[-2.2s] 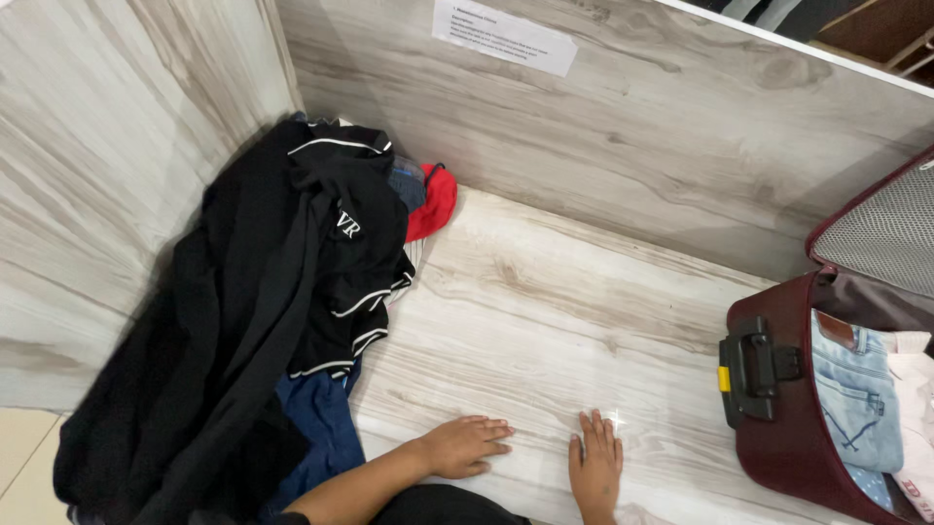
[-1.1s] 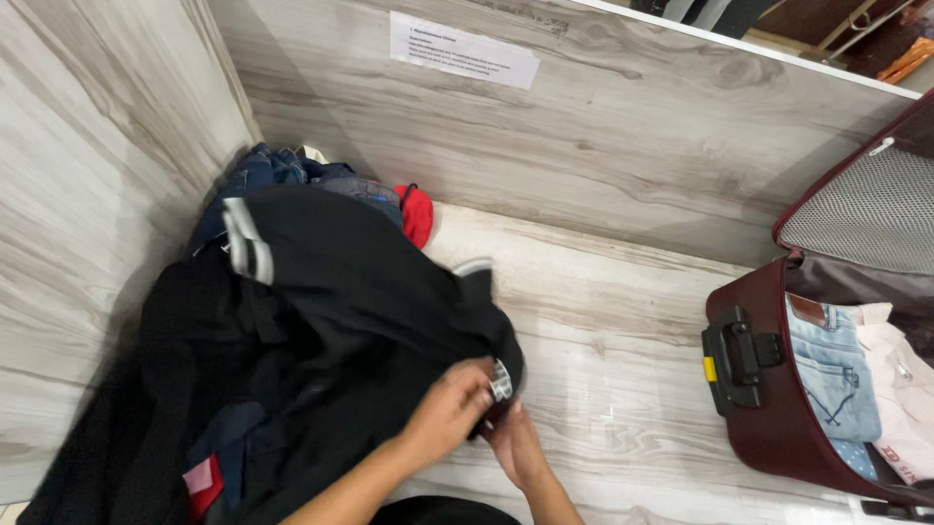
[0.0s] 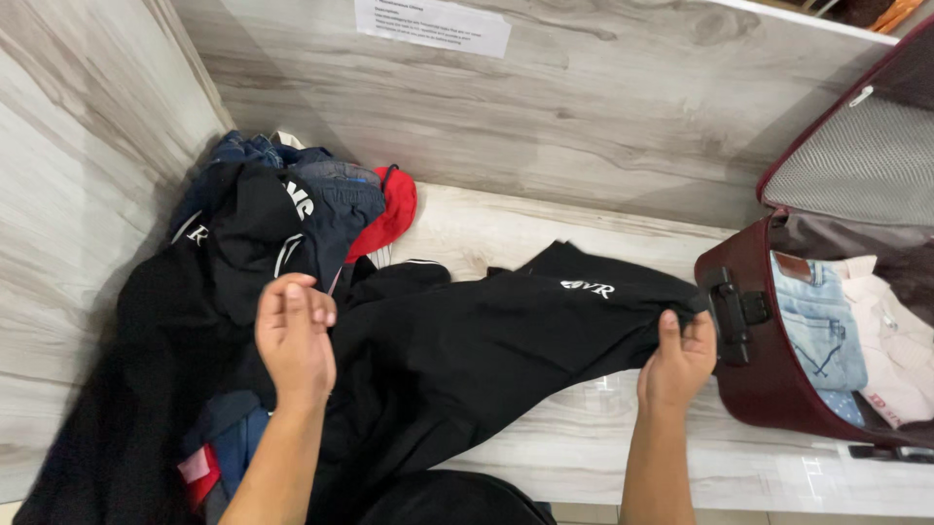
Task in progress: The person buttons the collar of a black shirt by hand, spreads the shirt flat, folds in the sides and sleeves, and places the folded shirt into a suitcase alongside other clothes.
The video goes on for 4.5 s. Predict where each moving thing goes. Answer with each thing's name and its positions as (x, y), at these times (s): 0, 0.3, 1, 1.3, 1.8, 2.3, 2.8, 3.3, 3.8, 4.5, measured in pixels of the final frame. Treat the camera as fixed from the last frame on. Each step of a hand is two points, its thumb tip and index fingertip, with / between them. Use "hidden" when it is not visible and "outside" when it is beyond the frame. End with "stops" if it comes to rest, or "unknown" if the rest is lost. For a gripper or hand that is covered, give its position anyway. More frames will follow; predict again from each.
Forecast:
black polo shirt with white trim and KICKSTART print: (474, 350) (480, 360) (480, 359) (450, 417) (456, 424) (462, 406) (446, 340) (444, 393) (456, 394) (445, 407)
left hand: (293, 289)/(308, 286) (422, 397)/(413, 362) (420, 418)/(425, 403) (379, 472)/(363, 462) (418, 373)/(419, 329) (389, 316)/(371, 316) (427, 382)/(421, 345) (411, 423)/(397, 380) (459, 384)/(465, 340) (406, 434)/(409, 414)
right hand: (659, 313)/(673, 295) (594, 360)/(634, 343) (502, 418)/(507, 401) (504, 426)/(499, 417) (536, 404)/(548, 389) (588, 378)/(597, 364) (501, 403)/(510, 371) (483, 439)/(498, 441) (475, 388)/(494, 394) (447, 401)/(463, 388)

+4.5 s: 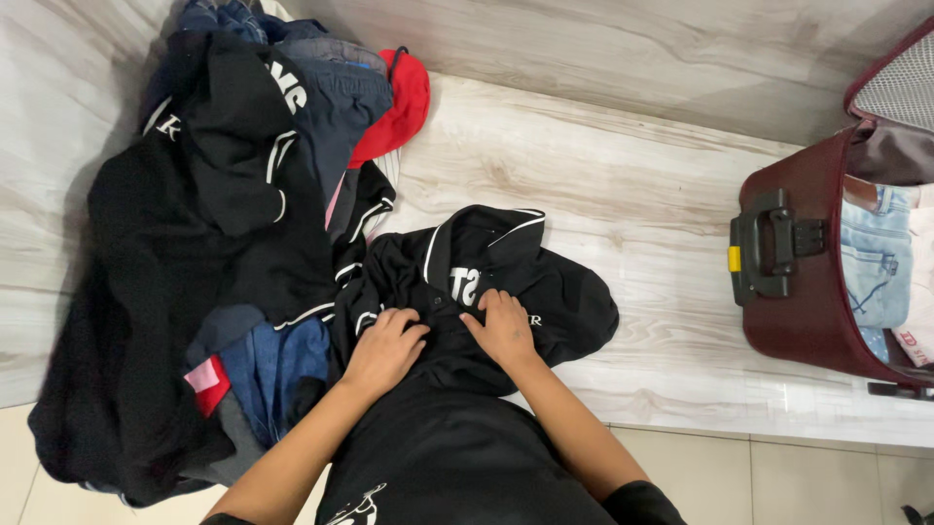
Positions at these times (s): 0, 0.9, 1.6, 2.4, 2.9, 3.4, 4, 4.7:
black polo shirt with white trim and KICKSTART print: (460, 321) (474, 318) (476, 303) (477, 305) (477, 304) (478, 299) (472, 309) (472, 316)
left hand: (421, 347)/(425, 328) (456, 310)/(457, 301) (472, 312)/(465, 303) (467, 312)/(464, 307) (468, 316)/(466, 310) (465, 315)/(461, 309) (468, 308)/(465, 304) (466, 320)/(462, 313)
right hand: (464, 317)/(482, 306) (476, 318)/(491, 313) (486, 306)/(485, 306) (477, 313)/(481, 308) (478, 312)/(485, 314) (472, 313)/(479, 316) (473, 310)/(478, 315) (482, 322)/(477, 317)

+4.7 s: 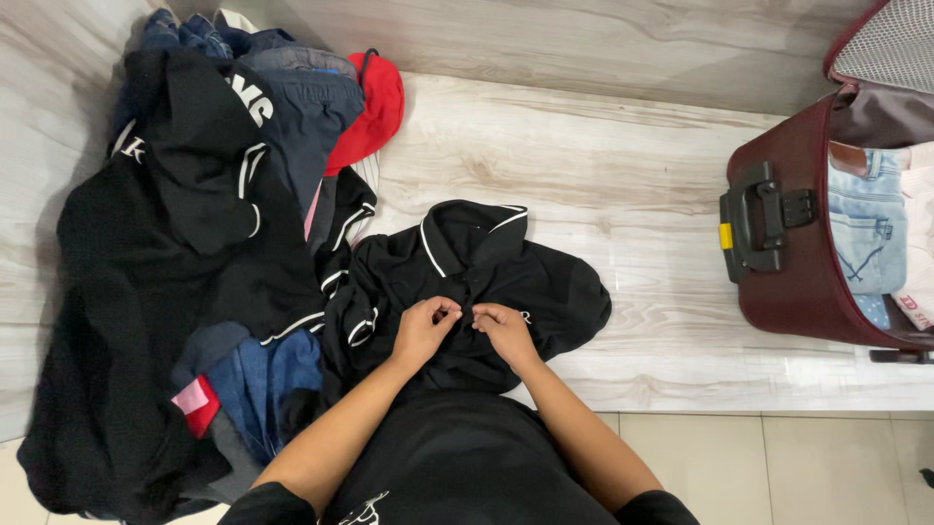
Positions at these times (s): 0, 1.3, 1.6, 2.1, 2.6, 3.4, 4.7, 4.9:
left hand: (457, 314)/(454, 306) (454, 318)/(451, 309) (453, 318)/(451, 306) (447, 321)/(447, 308) (448, 322)/(439, 310) (450, 322)/(435, 313) stops
right hand: (475, 314)/(470, 310) (465, 327)/(467, 316) (462, 331)/(462, 318) (456, 334)/(459, 322) (459, 336)/(462, 324) (459, 327)/(462, 321) (464, 337)/(464, 325) (463, 337)/(465, 325)

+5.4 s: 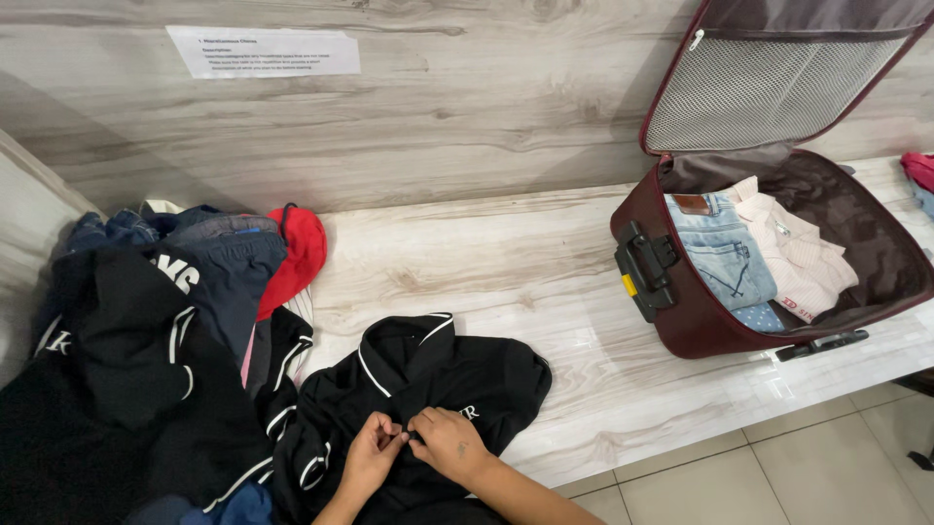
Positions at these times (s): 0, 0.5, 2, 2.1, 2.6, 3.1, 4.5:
left hand: (407, 434)/(391, 433) (408, 432)/(395, 429) (406, 432)/(406, 420) (404, 432)/(405, 421) (405, 423)/(402, 403) (402, 411)/(400, 406) (409, 403)/(408, 397)
right hand: (414, 445)/(416, 430) (413, 439)/(417, 428) (412, 415)/(418, 410) (405, 420)/(415, 409) (419, 406)/(419, 397) (425, 408)/(422, 402) (422, 412)/(430, 408)

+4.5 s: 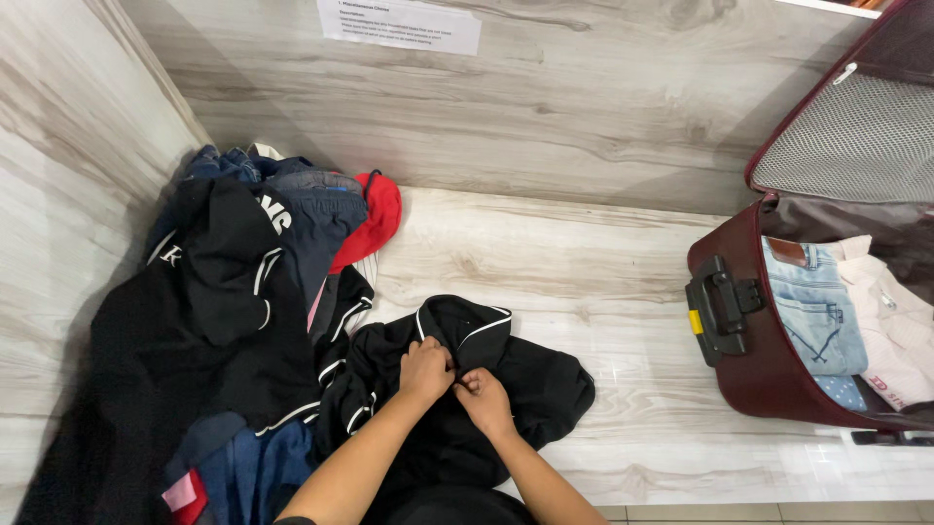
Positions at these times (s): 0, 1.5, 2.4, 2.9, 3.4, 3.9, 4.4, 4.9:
black polo shirt with white trim and KICKSTART print: (455, 397) (455, 379) (457, 382) (453, 397) (456, 398) (457, 399) (448, 395) (424, 402)
left hand: (448, 373)/(448, 367) (446, 378)/(441, 375) (450, 379)/(445, 377) (445, 384)/(446, 388) (444, 383)/(445, 392) (443, 404)/(438, 375) (386, 392)/(380, 357) (458, 399)/(461, 379)
right hand: (458, 385)/(465, 382) (459, 377)/(455, 377) (453, 384)/(457, 379) (452, 393)/(456, 382) (449, 394)/(454, 384) (509, 369)/(507, 365) (543, 387)/(565, 365) (502, 386)/(492, 368)

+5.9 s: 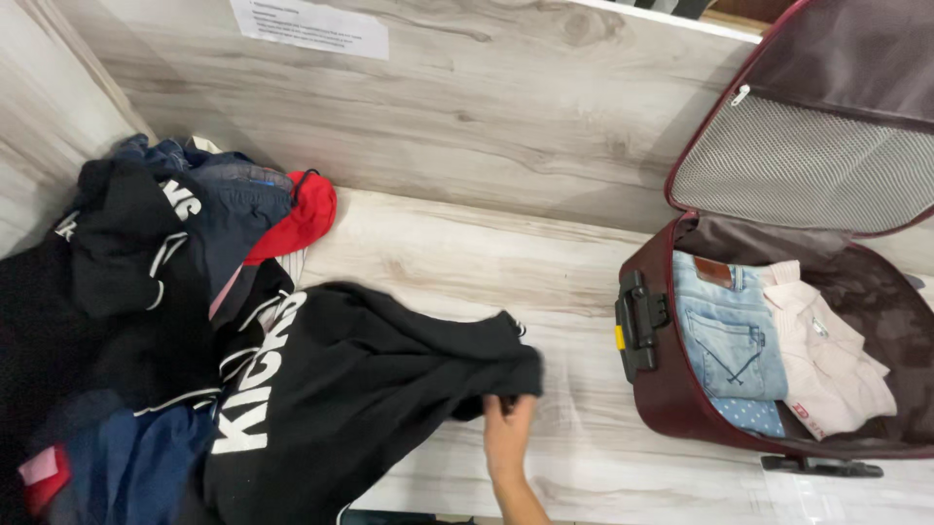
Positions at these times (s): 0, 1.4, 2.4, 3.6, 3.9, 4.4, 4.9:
black polo shirt with white trim and KICKSTART print: (350, 394) (438, 325) (419, 320) (456, 271) (433, 248) (427, 298) (421, 297)
left hand: (137, 185)/(165, 148) (315, 402)/(321, 412) (293, 433)/(281, 390) (244, 212)/(234, 197) (192, 235)/(191, 227) (264, 399)/(242, 375) (253, 395)/(216, 378)
right hand: (492, 391)/(515, 366) (610, 423)/(588, 413) (647, 396)/(657, 383) (714, 321)/(713, 311) (714, 342)/(707, 333) (601, 399)/(609, 383) (527, 391)/(545, 367)

